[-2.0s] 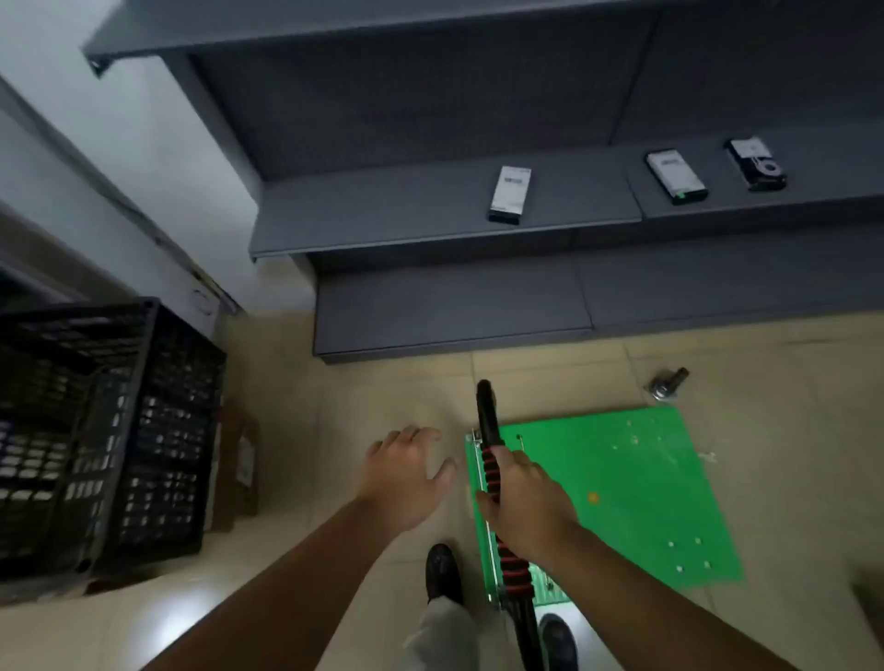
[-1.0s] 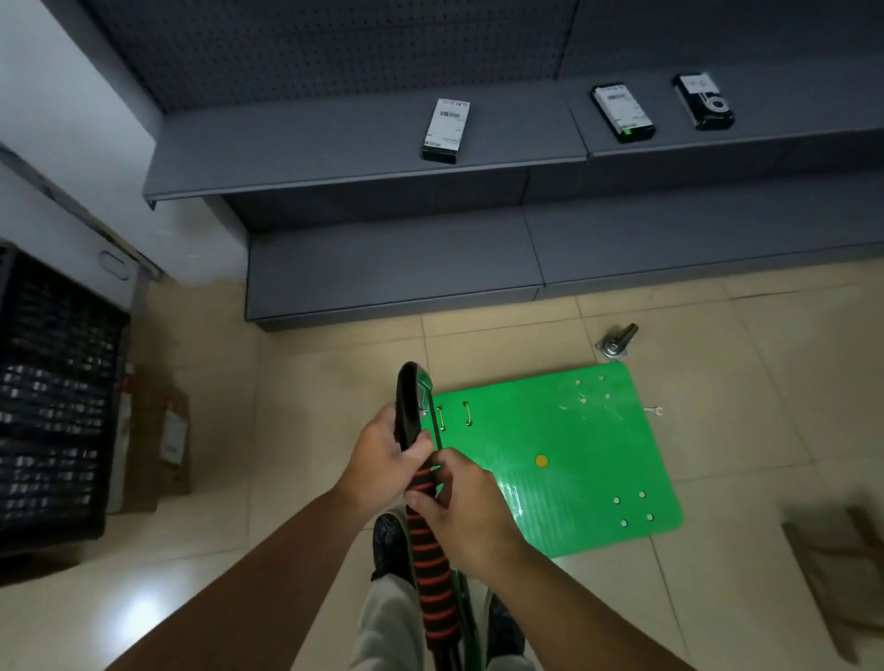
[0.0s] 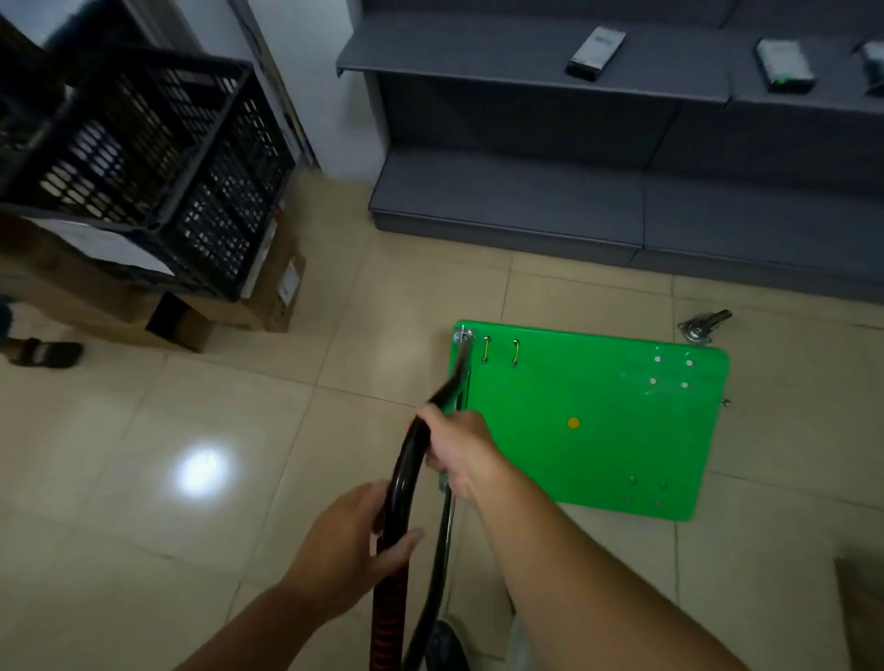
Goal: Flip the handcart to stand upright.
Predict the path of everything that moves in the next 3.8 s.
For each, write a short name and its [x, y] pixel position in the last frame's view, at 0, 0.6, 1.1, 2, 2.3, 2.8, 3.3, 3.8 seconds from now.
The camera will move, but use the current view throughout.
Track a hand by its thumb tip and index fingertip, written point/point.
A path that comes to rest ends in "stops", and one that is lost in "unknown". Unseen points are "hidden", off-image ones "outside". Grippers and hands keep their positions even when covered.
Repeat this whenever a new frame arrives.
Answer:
green handcart with black handle: [580, 421] [565, 451] [542, 476] [547, 475] [551, 471] [559, 448] stops
left hand: [422, 537]/[408, 512] outside/[317, 639] outside [324, 651]/[305, 628] [332, 613]/[322, 586] [477, 588]/[456, 537] [745, 549]/[718, 494] [855, 428]/[802, 392]
right hand: [420, 414]/[411, 436] [347, 537]/[349, 552] [278, 667]/[291, 669] [296, 622]/[335, 613] [347, 563]/[358, 583] [556, 525]/[570, 491] [843, 481]/[838, 444] outside/[872, 379]

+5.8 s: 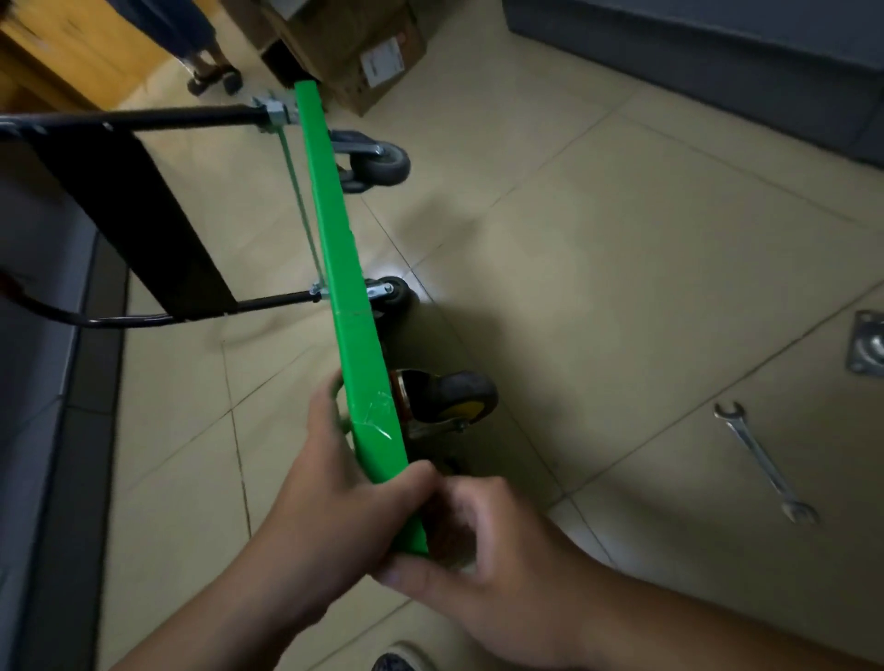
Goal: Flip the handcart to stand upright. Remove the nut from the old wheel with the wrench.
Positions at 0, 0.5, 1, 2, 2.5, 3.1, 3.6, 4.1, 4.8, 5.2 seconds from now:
green handcart with black handle: [356, 325] [356, 379] [363, 382] [366, 377] [359, 379] [350, 381] [368, 357] [364, 356] [364, 350] [364, 349]
silver open-end wrench: [764, 462] [764, 462] [764, 462] [764, 462] [749, 443] [753, 477] [700, 552] outside outside outside
left hand: [444, 481]/[384, 365] outside/[424, 509] outside/[394, 536] [406, 629]/[396, 531] unknown

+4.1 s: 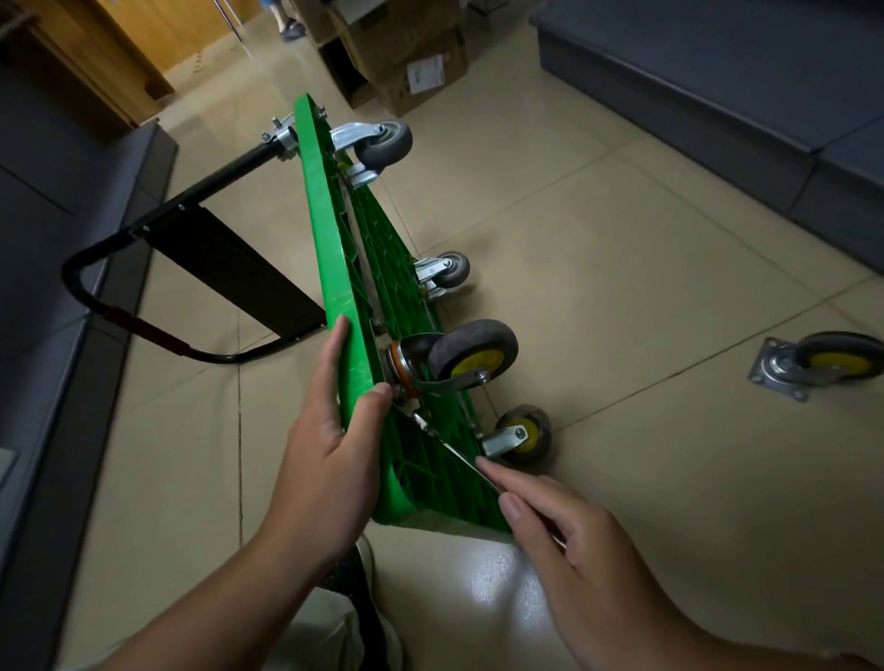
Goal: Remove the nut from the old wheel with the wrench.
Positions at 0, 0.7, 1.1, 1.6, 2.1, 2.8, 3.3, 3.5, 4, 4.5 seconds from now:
green handcart with black handle: [370, 302] [369, 300] [368, 299] [370, 301] [365, 303] [366, 301] [362, 302] stops
silver open-end wrench: [483, 476] [452, 490] [472, 472] [451, 472] [437, 473] [449, 454] [451, 474] [442, 480] [413, 451] [434, 435]
left hand: [375, 388]/[343, 305] [378, 391]/[351, 311] [375, 389]/[349, 307] [375, 387]/[352, 308] [395, 404]/[357, 307] [392, 404]/[359, 307] [393, 405]/[354, 309] [391, 408]/[353, 307] [386, 398]/[348, 304] [388, 400]/[351, 304]
right hand: [508, 503]/[477, 455] [465, 541]/[442, 466] [487, 518]/[462, 450] [449, 502]/[433, 443] [443, 505]/[428, 437] [461, 493]/[440, 426] [478, 522]/[450, 446] [447, 503]/[428, 442] [412, 462]/[392, 405] [458, 474]/[434, 411]

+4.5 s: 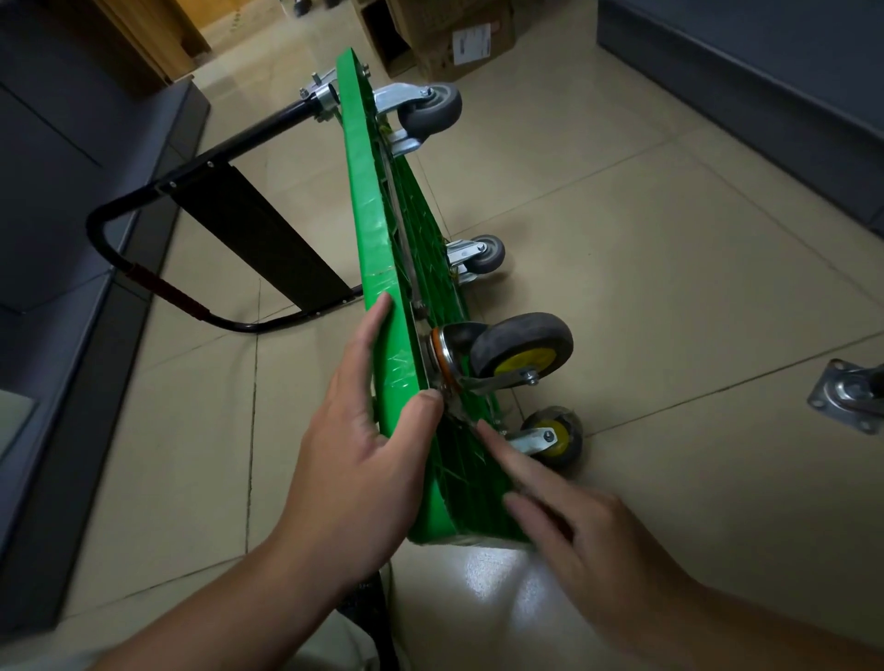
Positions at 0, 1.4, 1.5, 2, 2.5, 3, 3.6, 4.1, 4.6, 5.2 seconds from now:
silver open-end wrench: [483, 445] [503, 501] [500, 497] [469, 461] [493, 480] [497, 459] [507, 477] [467, 466] [492, 449] [545, 527]
left hand: [437, 402]/[399, 282] [399, 374]/[389, 284] [400, 373]/[388, 285] [403, 374]/[387, 281] [428, 387]/[387, 279] [432, 385]/[398, 278] [395, 371]/[388, 282] [397, 375]/[388, 285] [416, 381]/[392, 281] [419, 379]/[391, 279]
right hand: [503, 490]/[480, 415] [500, 533]/[475, 449] [498, 526]/[469, 433] [470, 471]/[451, 405] [500, 513]/[476, 427] [501, 500]/[475, 421] [506, 495]/[476, 411] [453, 476]/[444, 398] [502, 497]/[477, 405] [545, 578]/[529, 467]

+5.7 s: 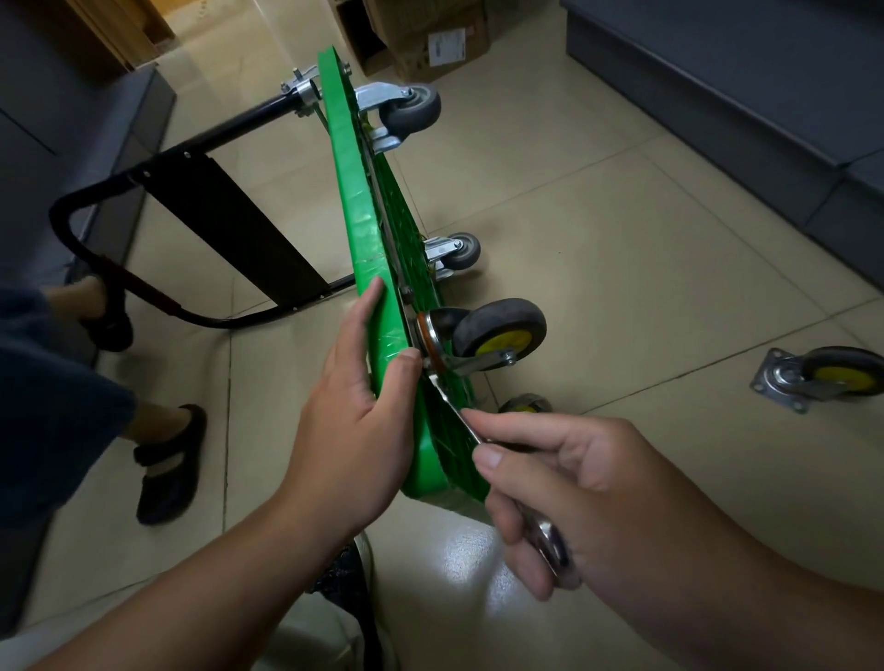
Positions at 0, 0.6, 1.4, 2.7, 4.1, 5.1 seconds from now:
silver open-end wrench: [479, 441] [471, 421] [447, 425] [469, 400] [474, 434] [469, 416]
left hand: [405, 350]/[383, 267] [409, 347]/[384, 266] [394, 344]/[375, 265] [412, 349]/[388, 264] [387, 342]/[377, 266] [393, 340]/[380, 265]
right hand: [473, 450]/[449, 405] [464, 425]/[446, 385] [438, 444]/[420, 399] [470, 421]/[465, 410] [458, 442]/[449, 397] [479, 458]/[452, 387]

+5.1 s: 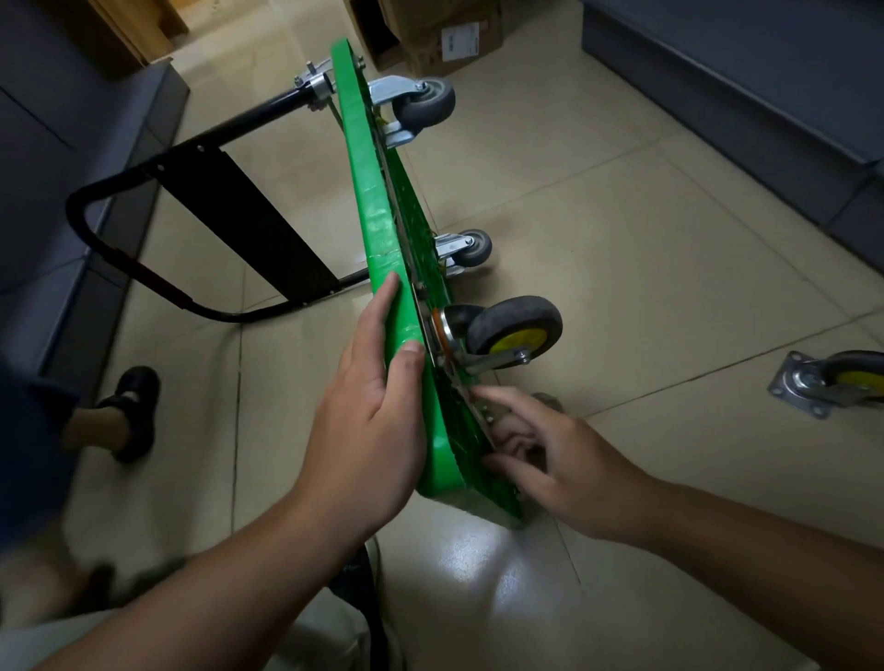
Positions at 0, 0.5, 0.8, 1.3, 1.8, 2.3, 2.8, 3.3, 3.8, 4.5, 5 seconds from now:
silver open-end wrench: [481, 415] [478, 396] [501, 415] [526, 448] [473, 409] [464, 425] [487, 423] [500, 416] [544, 413] [508, 430] [491, 446]
right hand: [491, 458]/[464, 385] [477, 416]/[473, 398] [504, 442]/[497, 437] [534, 445]/[580, 518] [473, 413]/[516, 481] [457, 424]/[456, 479] [484, 441]/[463, 436] [501, 425]/[488, 416] [547, 392]/[552, 463] [484, 383]/[454, 373] [485, 439]/[461, 386]

